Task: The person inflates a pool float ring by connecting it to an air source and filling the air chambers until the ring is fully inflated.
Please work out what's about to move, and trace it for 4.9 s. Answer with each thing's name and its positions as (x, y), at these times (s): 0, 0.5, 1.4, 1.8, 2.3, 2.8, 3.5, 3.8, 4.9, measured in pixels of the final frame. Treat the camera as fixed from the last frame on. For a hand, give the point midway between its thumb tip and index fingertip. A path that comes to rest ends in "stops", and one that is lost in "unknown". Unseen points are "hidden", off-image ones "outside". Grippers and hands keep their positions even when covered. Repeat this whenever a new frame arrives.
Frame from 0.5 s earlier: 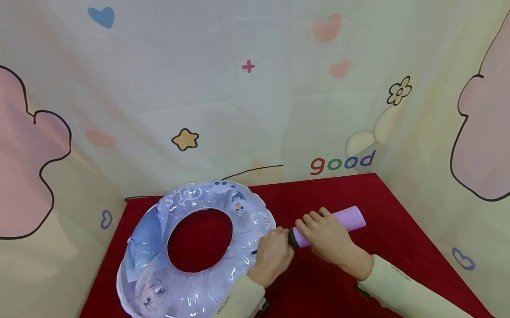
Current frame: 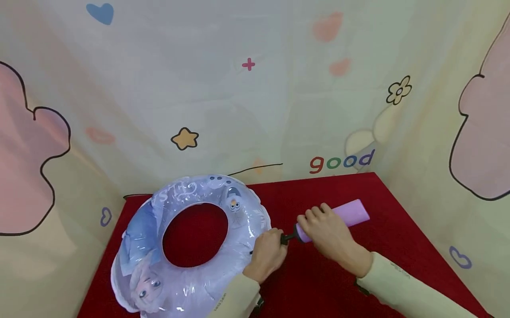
lavender inflatable swim ring: (191, 245) (198, 246) (209, 249) (206, 249) (216, 250) (209, 251) (207, 252) stops
purple hand air pump: (320, 226) (341, 217) (333, 226) (332, 224) (331, 228) (335, 221) (331, 225) (325, 230) (352, 231)
right hand: (314, 222) (332, 214) (324, 224) (325, 221) (320, 226) (328, 218) (324, 222) (317, 228) (342, 228)

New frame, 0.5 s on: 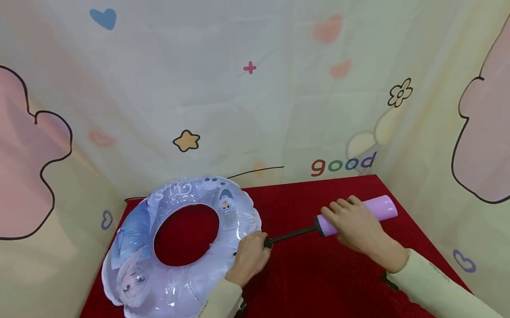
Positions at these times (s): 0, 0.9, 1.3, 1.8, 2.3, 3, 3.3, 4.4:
lavender inflatable swim ring: (184, 246) (195, 250) (192, 249) (202, 251) (193, 251) (192, 252) stops
purple hand air pump: (333, 223) (326, 233) (324, 231) (323, 235) (327, 228) (323, 232) (316, 237) (344, 239)
right hand: (324, 219) (315, 230) (316, 227) (311, 232) (319, 224) (315, 228) (307, 234) (332, 235)

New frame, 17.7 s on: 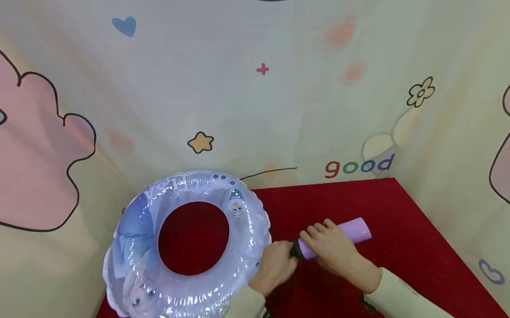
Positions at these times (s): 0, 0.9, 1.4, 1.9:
purple hand air pump: (323, 243) (341, 231) (341, 233) (339, 238)
right hand: (308, 240) (328, 230) (328, 232) (323, 236)

